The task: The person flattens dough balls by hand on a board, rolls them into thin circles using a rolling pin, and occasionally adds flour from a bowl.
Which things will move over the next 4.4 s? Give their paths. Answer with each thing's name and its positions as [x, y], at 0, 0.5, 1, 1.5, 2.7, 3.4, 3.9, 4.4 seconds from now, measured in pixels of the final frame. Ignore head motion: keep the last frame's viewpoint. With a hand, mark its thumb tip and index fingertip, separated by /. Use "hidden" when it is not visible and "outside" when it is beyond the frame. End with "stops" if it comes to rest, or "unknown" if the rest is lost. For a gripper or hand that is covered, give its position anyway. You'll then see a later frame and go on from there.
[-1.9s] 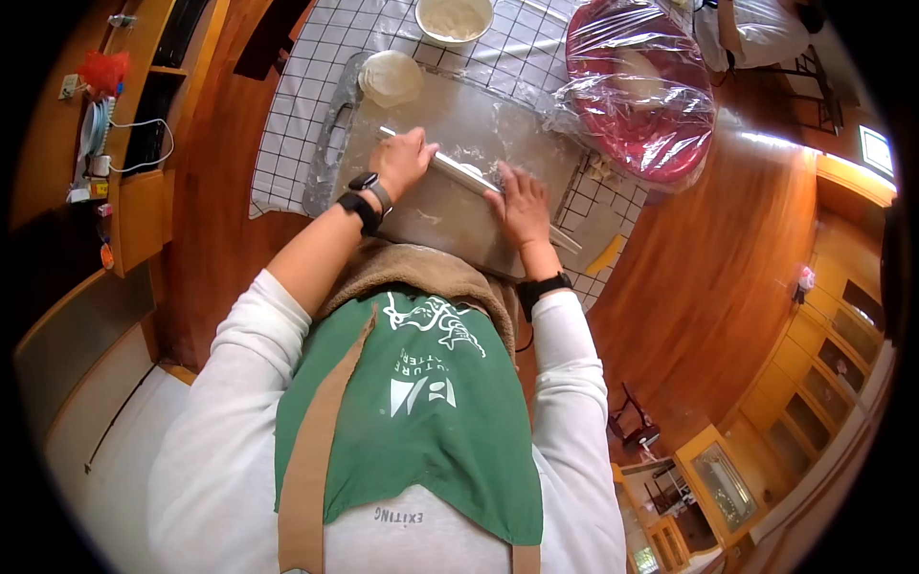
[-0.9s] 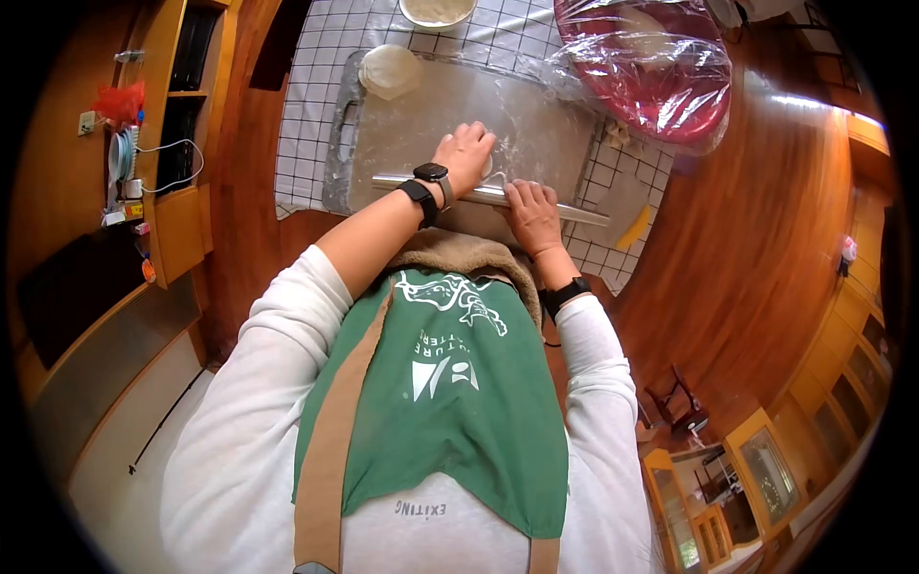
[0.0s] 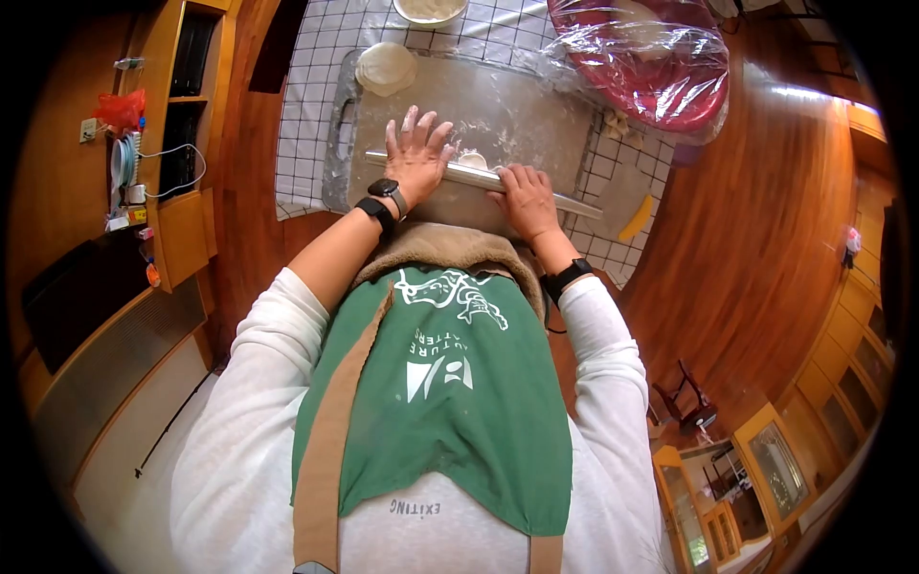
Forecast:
metal rolling pin: [484, 179] [483, 172] [491, 205] [489, 176] [496, 214] [498, 215] [497, 214] [488, 181]
small flattened dough piece: [470, 162] [470, 162] [475, 177] [476, 161] [481, 172] [503, 159] [501, 158] [478, 161]
left hand: [451, 146]/[448, 119] [458, 147]/[456, 116] [474, 162]/[474, 157] [467, 145]/[472, 129] [475, 157]/[475, 156] [505, 152]/[500, 133] [499, 152]/[492, 132] [455, 145]/[444, 138]
right hand: [492, 191]/[499, 168] [496, 170]/[512, 149] [507, 209]/[500, 195] [502, 187]/[506, 167] [516, 221]/[508, 201] [514, 225]/[508, 202] [511, 222]/[507, 199] [504, 196]/[507, 175]

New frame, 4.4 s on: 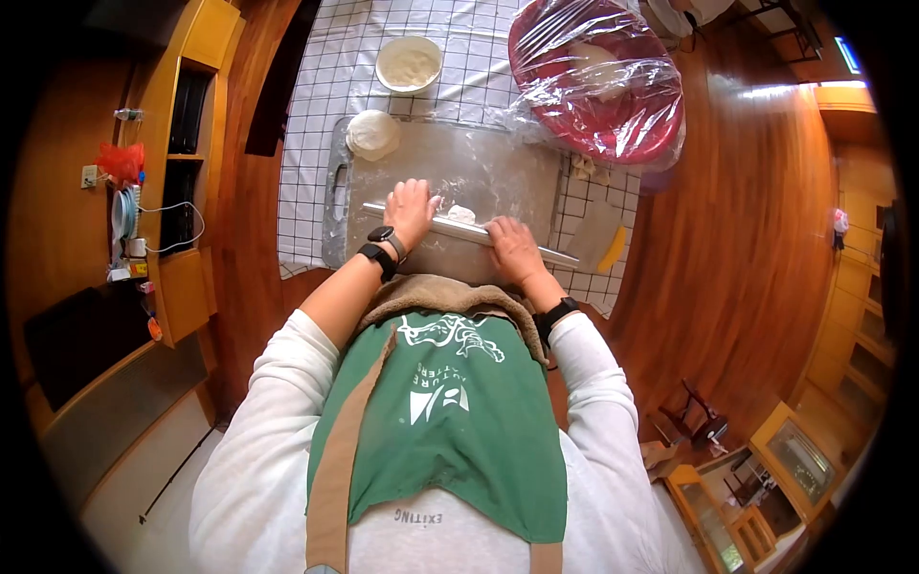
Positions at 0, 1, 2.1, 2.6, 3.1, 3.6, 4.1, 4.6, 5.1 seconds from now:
metal rolling pin: [471, 232] [475, 249] [474, 221] [476, 257] [466, 232] [461, 222] [461, 224] [466, 246] [457, 227]
left hand: [439, 202]/[429, 197] [462, 214]/[465, 209] [434, 184]/[432, 169] [457, 220]/[458, 216] [447, 209]/[444, 205] stops
right hand: [487, 245]/[488, 225] [489, 258]/[488, 237] [483, 213]/[497, 192] [491, 262]/[485, 249] [476, 241]/[474, 222] [475, 188]/[481, 172] [466, 193]/[485, 182] [477, 252]/[477, 234] [460, 210]/[473, 192]

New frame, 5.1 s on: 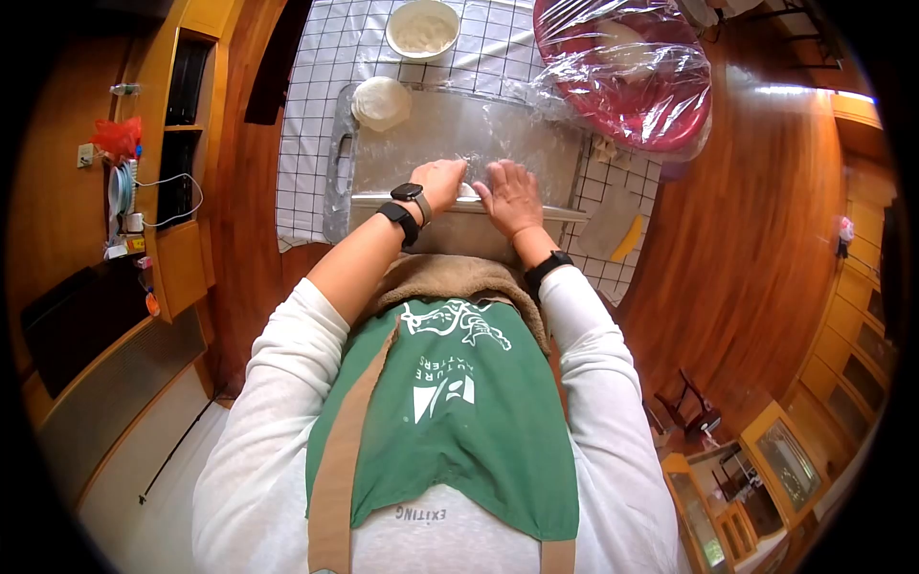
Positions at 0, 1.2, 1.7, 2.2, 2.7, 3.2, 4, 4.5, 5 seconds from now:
metal rolling pin: [470, 205] [471, 207] [468, 217] [470, 208] [471, 197] [472, 223] [470, 217] [473, 228] [472, 231]
small flattened dough piece: [465, 192] [473, 188] [473, 197] [470, 191] [475, 185] [472, 198] [478, 198] [479, 205] [470, 203]
left hand: [459, 182]/[456, 174] [468, 180]/[466, 174] [472, 180]/[466, 174] [460, 180]/[458, 174] [471, 179]/[467, 174] [462, 191]/[459, 184] [470, 181]/[480, 169] [475, 188]/[478, 184] [473, 187]/[467, 181]
right hand: [473, 187]/[488, 169] [481, 185]/[497, 171] [484, 228]/[491, 207] [486, 217]/[494, 198] [487, 169]/[505, 159] [500, 229]/[500, 210] [488, 195]/[504, 175] [494, 238]/[500, 215] [495, 241]/[500, 221]

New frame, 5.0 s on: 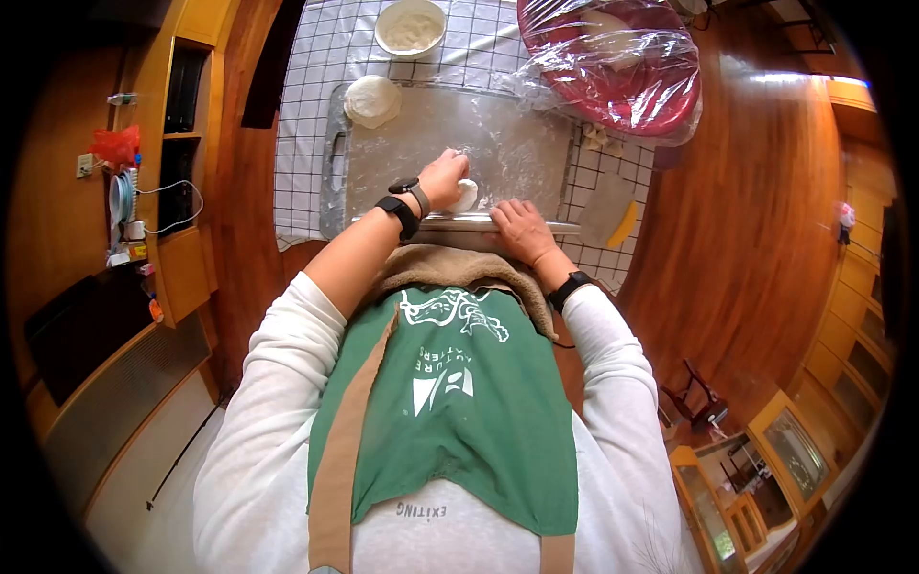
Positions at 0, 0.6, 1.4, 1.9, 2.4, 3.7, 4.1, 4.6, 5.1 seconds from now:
metal rolling pin: [465, 222] [465, 222] [461, 193] [465, 220] [456, 208] [455, 220] [455, 196] [453, 212] [451, 205]
small flattened dough piece: [462, 195] [467, 189] [476, 180] [464, 194] [468, 188] [471, 197] [468, 185] [472, 193] [460, 190]
right hand: [489, 232]/[492, 211] [488, 229]/[491, 210] [484, 164]/[497, 145] [491, 226]/[492, 207] [485, 181]/[496, 172] [485, 224]/[488, 203] [475, 181]/[484, 163] [472, 202]/[491, 178] [483, 214]/[488, 195]

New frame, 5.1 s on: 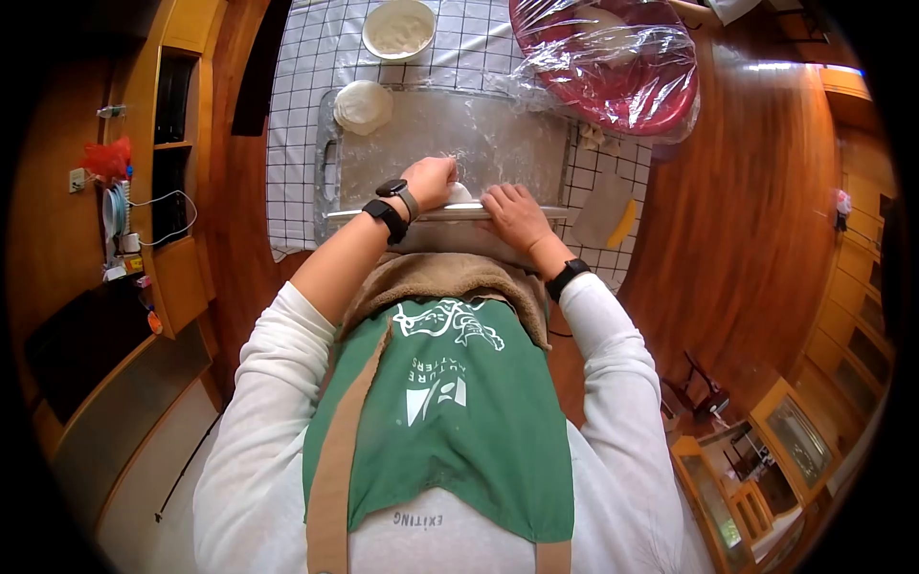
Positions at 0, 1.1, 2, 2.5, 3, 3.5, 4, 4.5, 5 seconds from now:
metal rolling pin: [448, 211] [451, 200] [455, 208] [448, 194] [447, 194] [456, 192] [454, 219] [456, 236] [454, 214]
left hand: [449, 182]/[448, 174] [452, 178]/[449, 170] [448, 182]/[439, 174] [414, 140]/[403, 121] [399, 143]/[390, 123] [403, 140]/[390, 118] [424, 187]/[422, 158] [461, 188]/[464, 185] [447, 179]/[447, 174]
right hand: [481, 219]/[485, 200] [471, 178]/[481, 163] [477, 210]/[482, 189] [476, 152]/[489, 130] [487, 152]/[503, 137] [489, 160]/[503, 140] [492, 232]/[496, 209] [495, 247]/[496, 223] [491, 223]/[490, 200]

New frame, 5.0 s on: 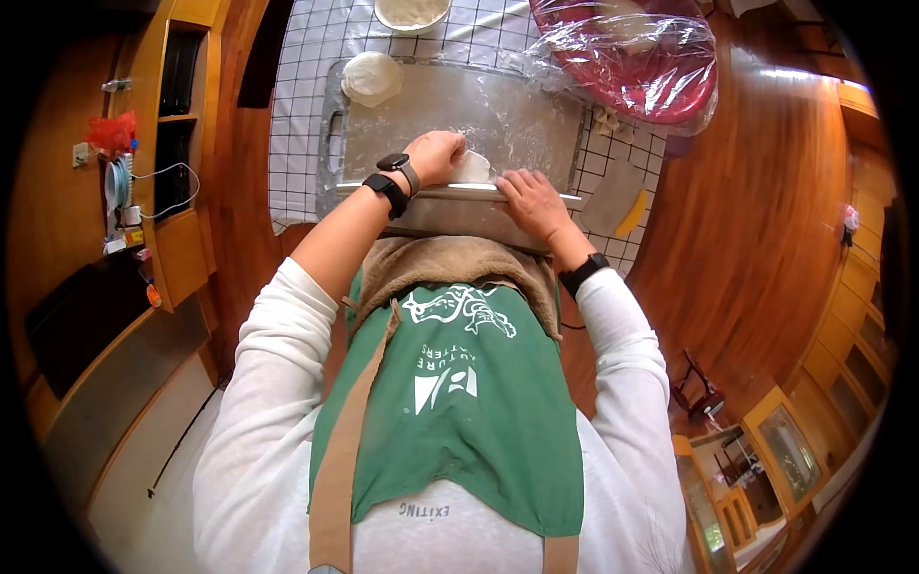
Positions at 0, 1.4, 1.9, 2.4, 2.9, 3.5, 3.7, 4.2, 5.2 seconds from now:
metal rolling pin: [461, 191] [460, 200] [456, 179] [455, 172] [462, 205] [450, 189] [451, 167] [453, 192] [467, 179]
small flattened dough piece: [470, 169] [466, 165] [465, 163] [471, 160] [473, 171] [467, 167] [468, 155] [419, 121] [371, 78]
left hand: [455, 155]/[456, 150] [460, 154]/[456, 144] [450, 156]/[443, 141] [462, 149]/[474, 134] [468, 158]/[469, 148] [459, 154]/[454, 147] [466, 149]/[455, 145] [419, 105]/[421, 100] [415, 173]/[415, 138]
right hand: [498, 202]/[498, 179] [498, 205]/[494, 187] [483, 172]/[487, 153] [483, 135]/[499, 113] [503, 208]/[498, 191] [483, 176]/[493, 142] [483, 147]/[504, 112] [493, 209]/[493, 187] [593, 128]/[618, 123]

